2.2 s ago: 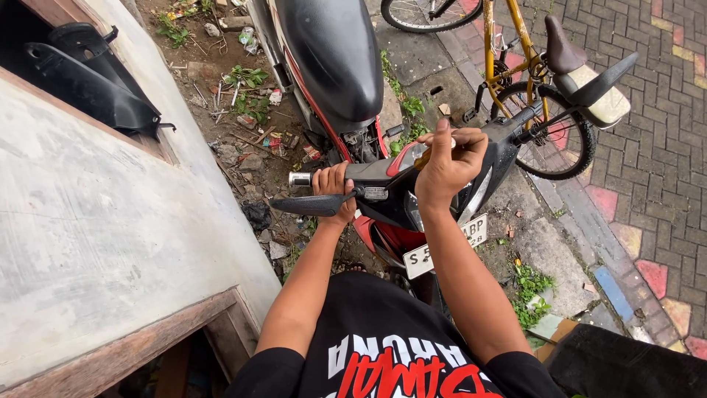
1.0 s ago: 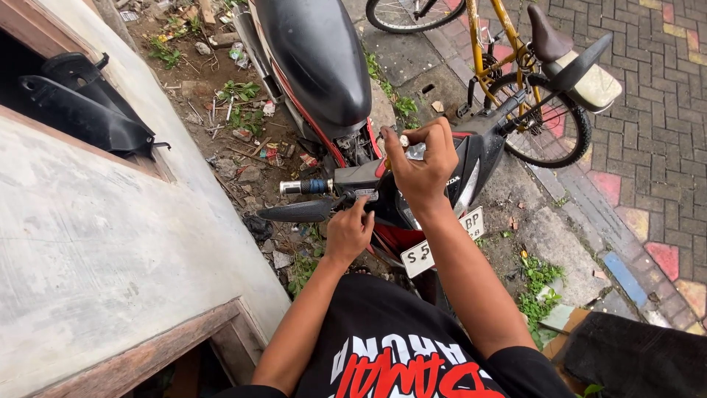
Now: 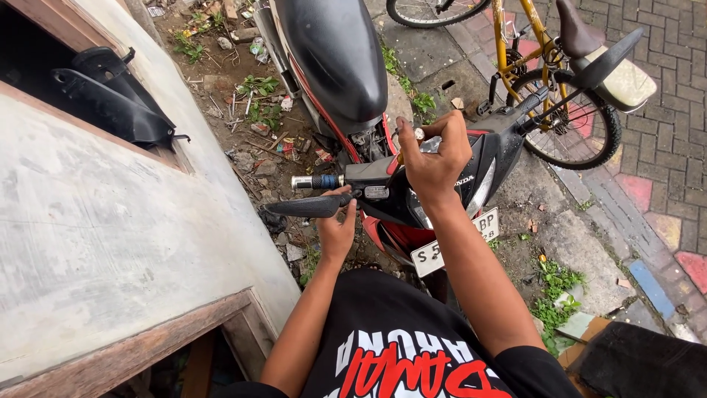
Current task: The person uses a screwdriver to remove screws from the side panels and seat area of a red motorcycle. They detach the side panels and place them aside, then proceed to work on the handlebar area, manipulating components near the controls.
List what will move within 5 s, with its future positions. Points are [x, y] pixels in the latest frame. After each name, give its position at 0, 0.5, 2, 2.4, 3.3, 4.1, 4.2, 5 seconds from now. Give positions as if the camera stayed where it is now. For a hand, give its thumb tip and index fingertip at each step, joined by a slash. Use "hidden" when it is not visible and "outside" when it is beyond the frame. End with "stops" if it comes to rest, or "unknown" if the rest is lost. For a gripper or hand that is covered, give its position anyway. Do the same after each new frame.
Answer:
right hand: [403, 118]/[425, 136] [405, 119]/[428, 136] [410, 125]/[431, 144] [411, 126]/[431, 145] [412, 121]/[431, 139] [406, 129]/[429, 144] [403, 129]/[428, 143] [410, 133]/[409, 115]

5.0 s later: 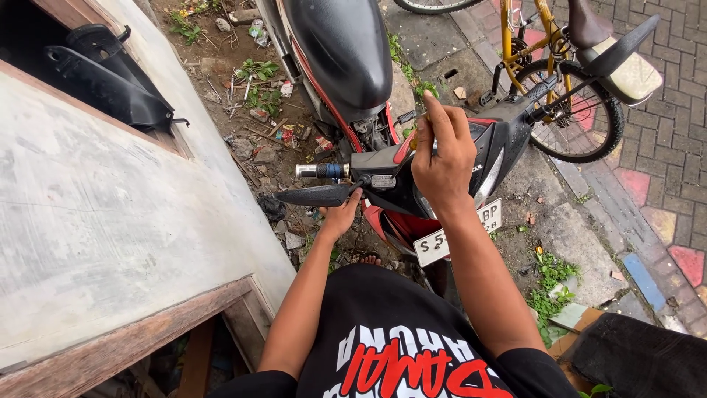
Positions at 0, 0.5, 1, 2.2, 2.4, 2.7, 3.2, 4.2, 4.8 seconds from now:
screwdriver with amber handle: [414, 142] [415, 144] [411, 142] [356, 229] [361, 233] [370, 248] [413, 213] hidden [418, 138]
left hand: [359, 190]/[346, 182] [359, 190]/[351, 186] [363, 193]/[347, 183] [388, 213]/[387, 192] [389, 213]/[391, 194] [398, 221]/[398, 215] [423, 206]/[428, 214] [418, 146]/[446, 119] [422, 144]/[443, 121]
right hand: [424, 118]/[424, 98] [418, 113]/[426, 97] [423, 118]/[419, 103] [384, 191]/[377, 174] [393, 190]/[380, 180] [399, 207]/[389, 197] [398, 208]/[400, 210] [406, 177]/[406, 175] [405, 181]/[412, 180]

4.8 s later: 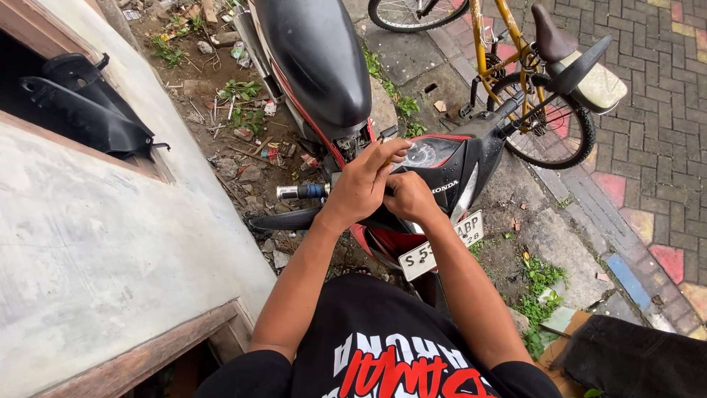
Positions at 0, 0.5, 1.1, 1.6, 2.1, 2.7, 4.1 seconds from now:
left hand: [390, 163]/[407, 141] [387, 155]/[408, 139] [406, 156]/[405, 137] [409, 152]/[411, 137] [412, 155]/[414, 139] [408, 144]/[408, 140] [416, 137]/[413, 136]
right hand: [382, 196]/[389, 195] [380, 195]/[380, 190] [377, 187]/[385, 189] [371, 192]/[378, 187] [379, 187]/[389, 193] [369, 187]/[380, 186] [369, 183]/[376, 184]

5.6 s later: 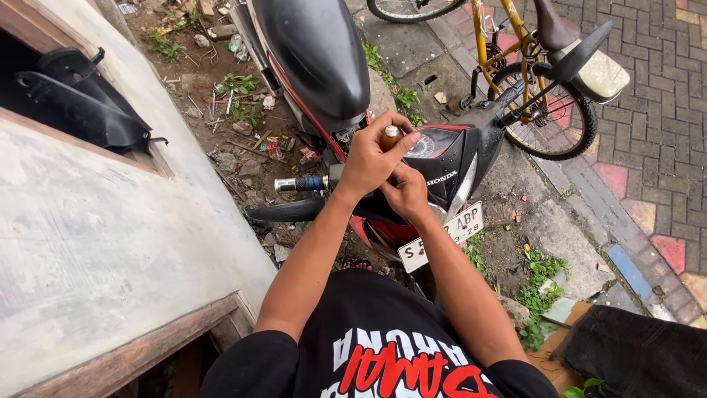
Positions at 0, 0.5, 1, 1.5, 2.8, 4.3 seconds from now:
left hand: [416, 135]/[413, 132] [416, 135]/[414, 131] [415, 139]/[412, 137] [410, 142]/[407, 140] [404, 147]/[402, 143] [362, 197]/[365, 173]

